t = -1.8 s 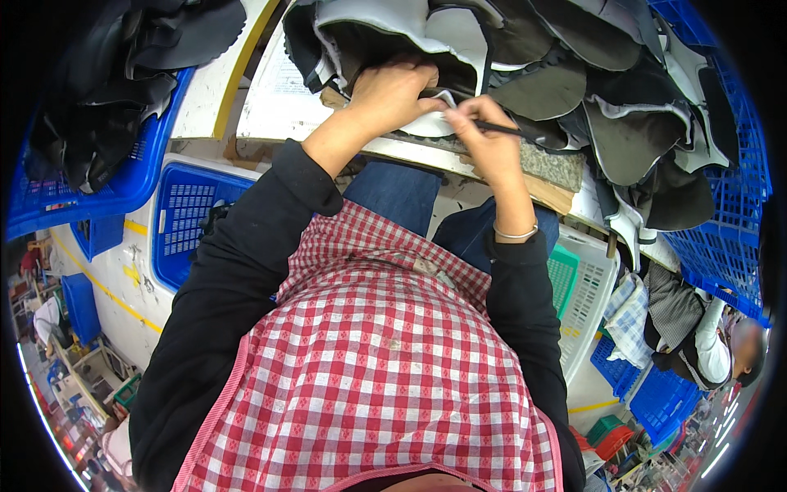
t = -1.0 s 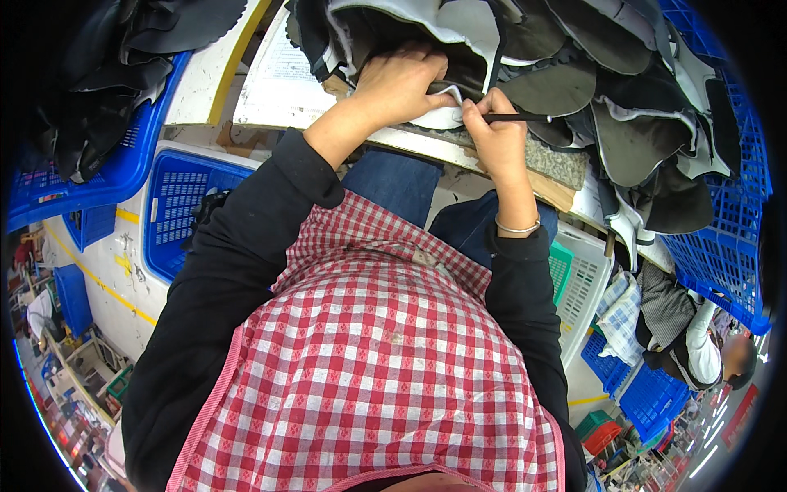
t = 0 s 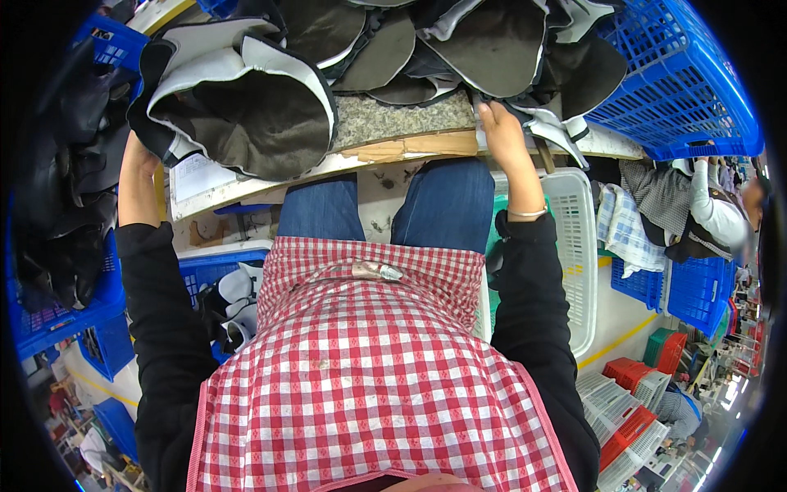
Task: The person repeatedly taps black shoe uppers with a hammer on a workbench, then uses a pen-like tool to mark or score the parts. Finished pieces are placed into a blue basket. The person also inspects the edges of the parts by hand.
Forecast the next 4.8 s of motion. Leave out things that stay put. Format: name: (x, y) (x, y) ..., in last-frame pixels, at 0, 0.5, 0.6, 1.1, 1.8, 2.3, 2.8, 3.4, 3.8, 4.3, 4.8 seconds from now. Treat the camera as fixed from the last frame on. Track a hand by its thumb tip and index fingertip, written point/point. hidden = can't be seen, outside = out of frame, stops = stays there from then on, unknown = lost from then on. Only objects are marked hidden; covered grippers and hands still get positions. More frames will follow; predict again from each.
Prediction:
black shoe upper with white lining: (236, 105) (250, 154) (286, 127) (305, 93) (285, 125) (284, 92) (281, 105) (283, 87) (282, 86) (298, 87) (312, 67)
left hand: (154, 108)/(165, 104) (146, 142)/(149, 100) (136, 162)/(127, 125) (287, 194)/(292, 161) (216, 220)/(201, 201) (229, 165)/(221, 144) (229, 199)/(216, 180) (241, 160)/(240, 143) (229, 157)/(229, 141) (230, 179)/(247, 167) (241, 157)/(269, 136)
right hand: (478, 107)/(483, 108) (439, 153)/(426, 131) (404, 157)/(387, 126) (349, 178)/(346, 146) (432, 66)/(427, 76) (386, 205)/(334, 205) (353, 165)/(337, 178) (450, 96)/(417, 104) (345, 172)/(330, 170) (448, 75)/(423, 54) (343, 106)/(334, 65)

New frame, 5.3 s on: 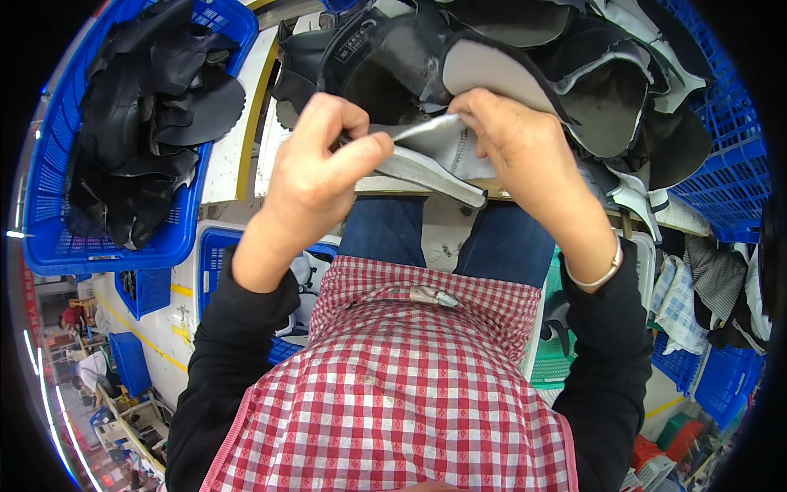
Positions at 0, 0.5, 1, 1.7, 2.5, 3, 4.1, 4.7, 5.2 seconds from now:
black shoe upper with white lining: (430, 96) (441, 128) (446, 134) (381, 82) (297, 110) (337, 108) (342, 144) (480, 238) (468, 260)
left hand: (365, 156)/(381, 145) (374, 203)/(391, 179) (389, 211)/(392, 195) (311, 15)/outside (378, 178)/(411, 161) (373, 179)/(381, 169) (330, 172)/(348, 166) (313, 187)/(342, 182) (415, 301)/(426, 296)
right hand: (472, 130)/(457, 109) (449, 202)/(441, 188) (456, 197)/(448, 182) (445, 89)/(438, 61) (398, 114)/(387, 114) (415, 125)/(402, 119) (383, 147)/(380, 138) (460, 312)/(464, 311) (468, 322)/(471, 320)

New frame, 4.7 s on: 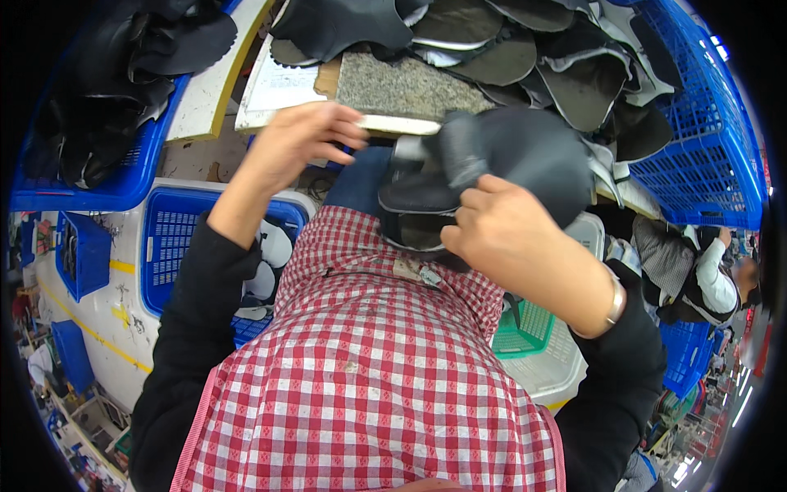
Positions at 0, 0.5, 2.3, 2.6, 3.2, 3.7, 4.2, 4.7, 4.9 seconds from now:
black shoe upper with white lining: (492, 170) (464, 201) (442, 204) (444, 201) (433, 222) (440, 165) (416, 209) (413, 202) (412, 202)
left hand: (323, 106)/(347, 111) (408, 241)/(412, 242) (420, 238)/(436, 225) (435, 234)/(438, 227) (435, 158)/(428, 174) (456, 94)/(446, 125) (414, 186)/(421, 187) stops
right hand: (469, 242)/(473, 241) (467, 260)/(470, 258) (447, 239)/(458, 243) (446, 242)/(463, 233) (457, 235)/(473, 232) (459, 184)/(471, 174) (427, 226)/(431, 214) (420, 221)/(422, 211) (417, 219)/(419, 212)

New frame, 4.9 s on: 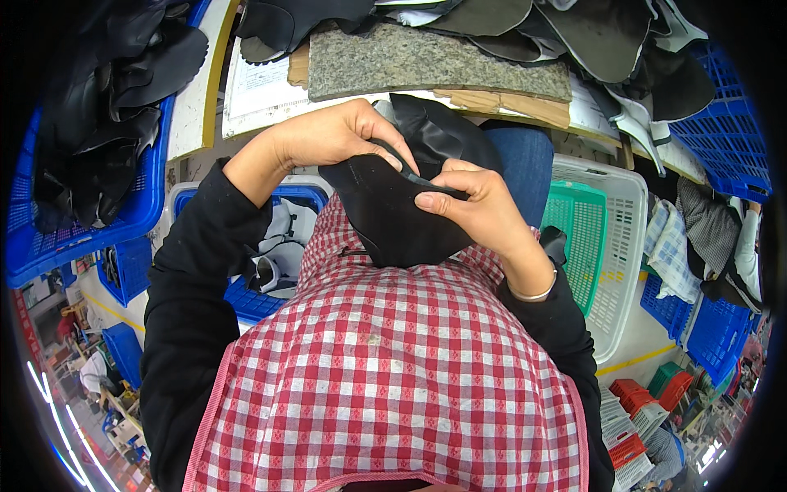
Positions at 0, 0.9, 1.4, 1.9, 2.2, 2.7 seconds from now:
black shoe upper with white lining: (408, 187) (407, 179) (390, 194) (394, 191) (401, 185) (397, 183)
left hand: (398, 171)/(416, 170) (385, 178)/(383, 156) (390, 152)/(390, 163) (395, 169)/(397, 172) (393, 172)/(394, 172) (385, 171)/(380, 169)
right hand: (417, 205)/(421, 195) (395, 204)/(410, 173) (381, 213)/(407, 174) (391, 214)/(413, 181) (392, 205)/(418, 179) (394, 199)/(422, 188)

